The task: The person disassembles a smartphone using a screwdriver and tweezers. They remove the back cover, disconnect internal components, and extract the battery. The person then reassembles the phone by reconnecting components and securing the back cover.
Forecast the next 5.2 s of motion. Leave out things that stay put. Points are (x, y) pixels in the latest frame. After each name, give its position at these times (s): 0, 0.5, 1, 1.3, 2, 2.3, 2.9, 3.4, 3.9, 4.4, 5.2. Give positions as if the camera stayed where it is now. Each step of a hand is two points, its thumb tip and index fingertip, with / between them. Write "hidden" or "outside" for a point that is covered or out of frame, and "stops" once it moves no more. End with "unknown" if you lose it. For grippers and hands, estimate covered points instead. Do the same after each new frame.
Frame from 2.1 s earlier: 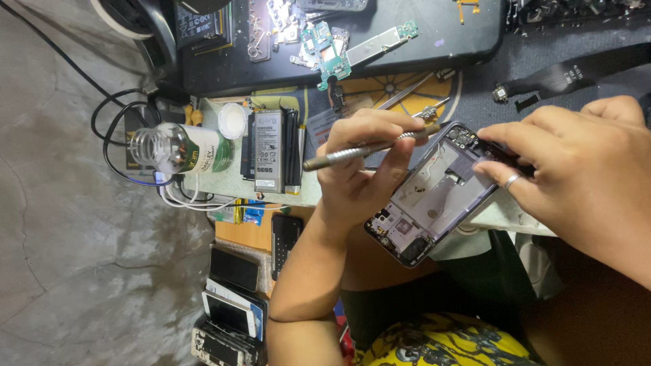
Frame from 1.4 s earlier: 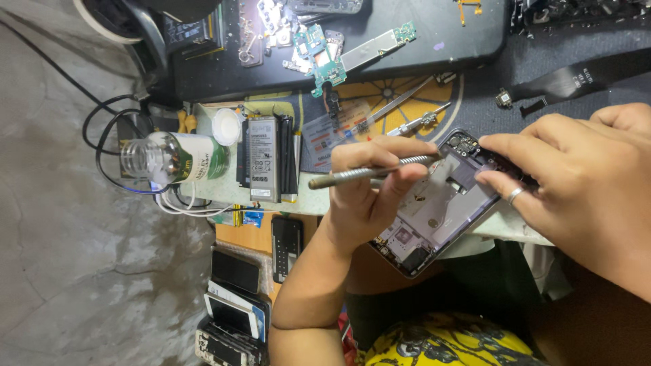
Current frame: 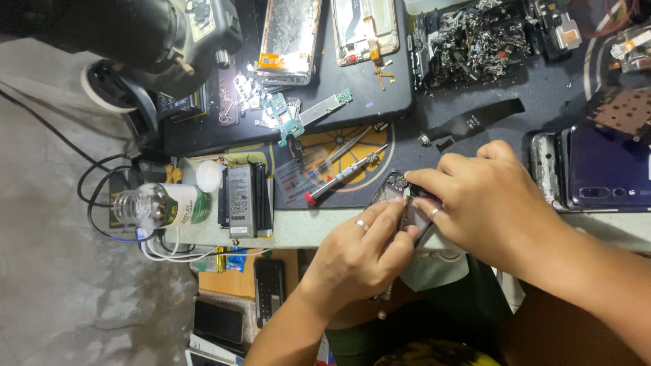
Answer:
opened smartphone frame: (399, 208) (377, 219) (373, 217) (373, 218) (373, 219) (373, 218) (374, 218) (376, 218) (383, 212) (400, 231) (374, 218)
metal precision knife: (395, 254) (395, 247) (395, 249) (390, 248) (394, 252) (393, 249) (392, 251) (393, 249) (386, 248) (380, 234) (410, 250)
left hand: (413, 234)/(398, 235) (400, 237)/(401, 214) (401, 222)/(393, 226) (397, 223)/(392, 215) (400, 221)/(390, 224) (397, 218)/(391, 212) (404, 235)/(396, 228) (404, 238)/(399, 227) (395, 235)/(396, 224) (398, 224)/(399, 205) (416, 218)/(407, 221)
right hand: (421, 205)/(408, 174) (419, 194)/(416, 179) (418, 194)/(421, 181) (418, 194)/(421, 182) (418, 196)/(423, 183) (418, 195)/(423, 183) (418, 192)/(419, 178) (420, 193)/(421, 179) (420, 194)/(421, 180) (426, 196)/(429, 186) (420, 191)/(421, 178)

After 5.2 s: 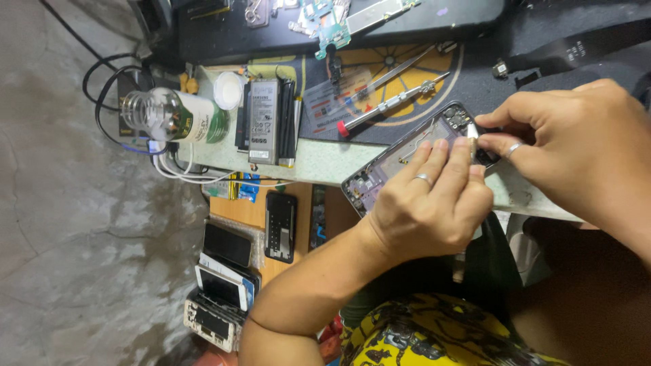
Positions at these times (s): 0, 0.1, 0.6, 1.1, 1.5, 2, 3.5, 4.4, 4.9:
opened smartphone frame: (419, 163) (419, 163) (417, 162) (420, 163) (416, 163) (412, 161) (404, 145) stops
metal precision knife: (466, 203) (463, 202) (467, 201) (452, 208) (451, 205) (452, 203) (448, 183) (449, 185) (448, 191)
left hand: (483, 167)/(470, 169) (472, 174)/(463, 166) (480, 166)/(464, 174) (464, 179)/(455, 183) (467, 175)/(453, 183) (468, 181)/(454, 182) (451, 173)/(444, 170) (457, 167)/(443, 177) (455, 164)/(448, 165)
right hand: (485, 137)/(489, 121) (485, 137)/(492, 121) (486, 137)/(492, 122) (484, 139)/(491, 123) (479, 145)/(477, 125) (480, 143)/(477, 123) (482, 139)/(480, 121) (471, 133)/(474, 105) (470, 133)/(478, 98)

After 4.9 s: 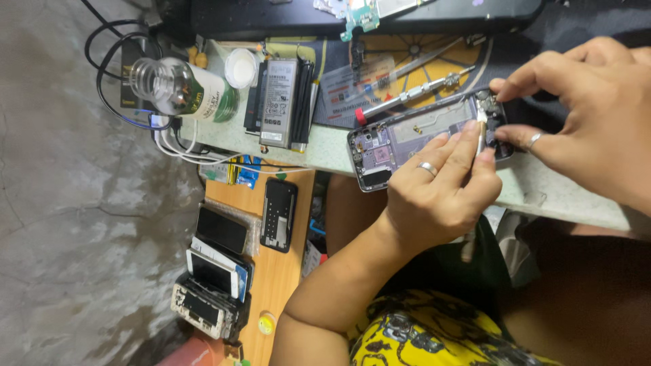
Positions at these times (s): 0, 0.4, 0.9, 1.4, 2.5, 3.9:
right hand: (496, 131)/(509, 95) (499, 129)/(515, 94) (499, 132)/(523, 70) (540, 98)/(521, 81) (496, 98)/(511, 94) (511, 94)/(521, 88)

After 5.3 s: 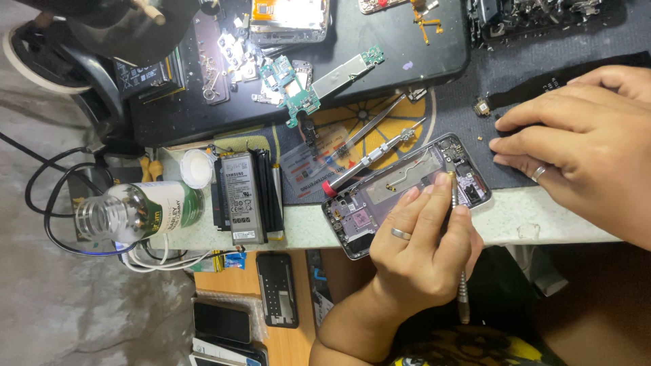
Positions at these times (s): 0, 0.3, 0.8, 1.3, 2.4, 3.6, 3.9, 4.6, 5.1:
metal precision knife: (458, 242) (458, 242) (455, 247) (456, 245) (462, 238) (467, 241) (470, 240) (477, 237) (465, 237)
left hand: (464, 212)/(457, 203) (465, 213)/(457, 202) (472, 227)/(462, 214) (471, 223)/(461, 213) (471, 218)/(465, 209) (477, 214)/(469, 220) (479, 216)/(474, 209) (481, 202)/(471, 217) (479, 208)/(467, 209)
right hand: (496, 157)/(497, 142) (477, 183)/(477, 146) (482, 172)/(470, 136) (485, 171)/(472, 135) (486, 175)/(474, 138) (485, 174)/(475, 144) (484, 173)/(475, 142) (483, 170)/(475, 142) (483, 169)/(470, 135)

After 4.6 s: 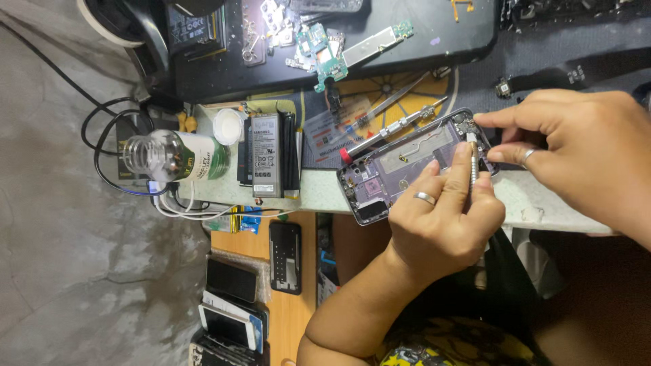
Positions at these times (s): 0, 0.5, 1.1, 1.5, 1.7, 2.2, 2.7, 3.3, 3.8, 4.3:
opened smartphone frame: (416, 167) (419, 165) (417, 166) (413, 164) (417, 164) (416, 173) (481, 146) (598, 73) (507, 219) (469, 188)
metal precision knife: (476, 210) (465, 210) (441, 227) (381, 222) (342, 211) (318, 181) (327, 175) (387, 178) (388, 176) (381, 166)
left hand: (485, 177)/(473, 191) (482, 183)/(470, 182) (473, 195)/(453, 202) (410, 203)/(383, 199) (357, 192)/(344, 190) (316, 171)/(316, 169) (344, 158)/(339, 152) (413, 156)/(409, 139) (413, 158)/(408, 139) (397, 153)/(397, 134)
right hand: (494, 153)/(489, 125) (494, 152)/(485, 118) (490, 154)/(482, 120) (478, 161)/(467, 134) (483, 169)/(466, 133) (453, 215)/(441, 143) (559, 149)/(515, 130) (641, 74)/(637, 58) (455, 186)/(440, 143) (439, 197)/(441, 158)

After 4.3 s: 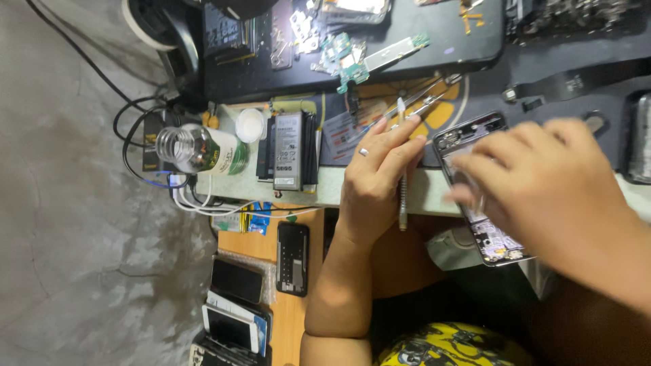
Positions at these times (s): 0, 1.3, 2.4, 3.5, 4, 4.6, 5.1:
opened smartphone frame: (484, 189) (510, 168) (508, 166) (508, 169) (502, 175) (505, 179) (506, 147)
metal precision knife: (402, 166) (387, 155) (411, 199) (394, 164) (391, 228) (384, 258) (374, 203)
left hand: (417, 154)/(419, 135) (422, 157)/(408, 141) (433, 176)/(430, 167) (419, 162)/(418, 152) (408, 222)/(420, 211) (415, 236)/(423, 221) (410, 201)/(394, 187)
right hand: (455, 198)/(458, 161) (481, 218)/(462, 169) (488, 218)/(461, 171) (490, 225)/(462, 173) (517, 235)/(474, 207) (502, 231)/(490, 214) (474, 190)/(482, 179)

